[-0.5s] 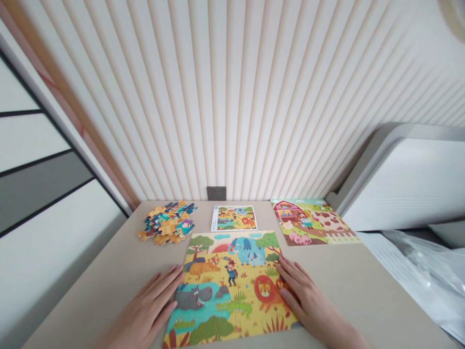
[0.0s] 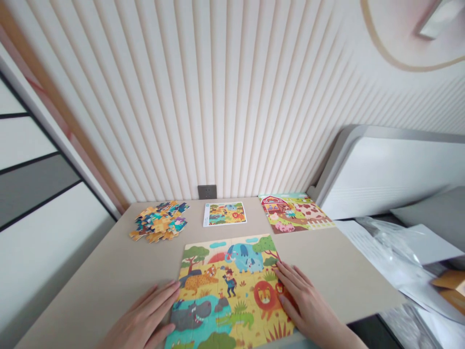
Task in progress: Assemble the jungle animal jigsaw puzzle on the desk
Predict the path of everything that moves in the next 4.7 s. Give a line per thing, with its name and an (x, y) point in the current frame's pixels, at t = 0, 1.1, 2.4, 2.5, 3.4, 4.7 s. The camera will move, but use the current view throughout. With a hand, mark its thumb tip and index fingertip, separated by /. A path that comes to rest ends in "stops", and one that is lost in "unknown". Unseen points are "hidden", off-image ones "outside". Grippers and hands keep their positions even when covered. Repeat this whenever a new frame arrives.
assembled jungle animal puzzle: (230, 283) (302, 278) (325, 270) (325, 269) (326, 263) (332, 261)
left hand: (172, 319)/(183, 288) (269, 308)/(265, 282) (302, 299)/(292, 278) (303, 298)/(293, 278) (277, 250)/(284, 234) (234, 240)/(242, 231)
right hand: (284, 296)/(274, 270) (349, 285)/(340, 266) (370, 271)/(359, 257) (369, 271)/(359, 257) (323, 238)/(318, 226) (295, 244)/(289, 231)

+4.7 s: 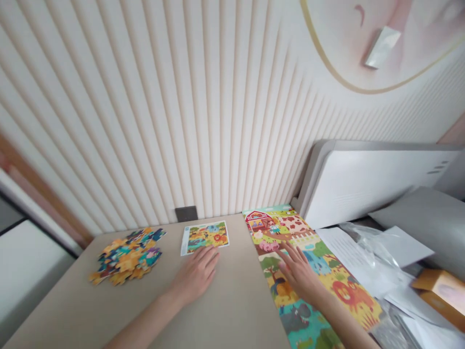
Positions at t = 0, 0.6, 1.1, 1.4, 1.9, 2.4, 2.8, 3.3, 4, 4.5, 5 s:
assembled jungle animal puzzle: (314, 284) (298, 283) stops
folded puzzle picture leaflet: (205, 237) (205, 237) (206, 234) (200, 242) (202, 250) (200, 262) (201, 266) (206, 283) (201, 273) (201, 278) (211, 262)
left hand: (214, 269)/(223, 257) (180, 273)/(190, 259) (179, 273)/(188, 255) (178, 270)/(182, 248) (177, 274)/(189, 269) (174, 281)/(180, 280) (168, 278)/(174, 259) (177, 281)/(180, 258) (169, 280)/(170, 254) (167, 280)/(164, 274) (160, 269)/(162, 255)
right hand: (279, 266)/(273, 250) (217, 241)/(218, 234) (221, 236)/(221, 228) (217, 239)/(215, 230) (221, 256)/(216, 249) (225, 263)/(223, 264) (225, 262)/(227, 269) (240, 250)/(237, 253) (223, 278)/(222, 245) (229, 272)/(228, 281) (228, 250)/(229, 247)

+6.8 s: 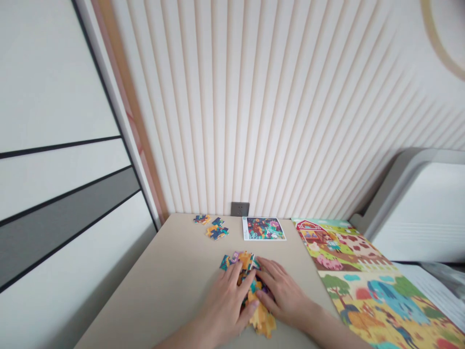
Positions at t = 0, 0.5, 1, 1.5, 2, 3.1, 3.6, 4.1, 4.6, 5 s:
pile of loose jigsaw pieces: (248, 289) (253, 293) (248, 289) (246, 288) (250, 291) (261, 307) (262, 307) (262, 308) (264, 314) (264, 314)
purple jigsaw piece: hidden hidden hidden hidden hidden (266, 262) (271, 258) (269, 254) (257, 266) (257, 265)
yellow-backed jigsaw piece: hidden hidden hidden hidden hidden (282, 261) (287, 256) (284, 259) (274, 274) (274, 273)
left hand: (252, 299)/(255, 270) (220, 230)/(216, 219) (232, 257)/(236, 243) (232, 259)/(236, 246) (233, 258)/(240, 247) (234, 259)/(242, 249) (237, 263)/(244, 259) (247, 264)/(250, 251) (253, 270)/(254, 258) (253, 271)/(255, 269)
right hand: (260, 293)/(252, 272) (271, 305)/(261, 265) (273, 320)/(258, 282) (270, 317)/(258, 273) (270, 254)/(266, 239) (279, 264)/(278, 247) (284, 258)/(283, 258) (282, 263)/(279, 260) (270, 278)/(265, 263) (271, 278)/(267, 269)

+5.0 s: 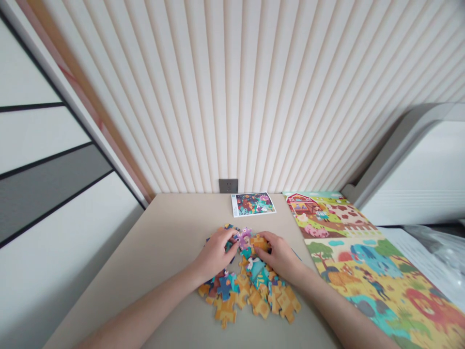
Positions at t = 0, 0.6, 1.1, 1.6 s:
purple jigsaw piece: (243, 238) (261, 235) (275, 233) (274, 238)
left hand: (238, 243)/(240, 242) (221, 316)/(229, 273) (212, 279)/(229, 260) (212, 255)/(216, 238)
right hand: (257, 249)/(253, 240) (258, 255)/(252, 246) (277, 230)/(280, 241) (268, 239)/(261, 233)

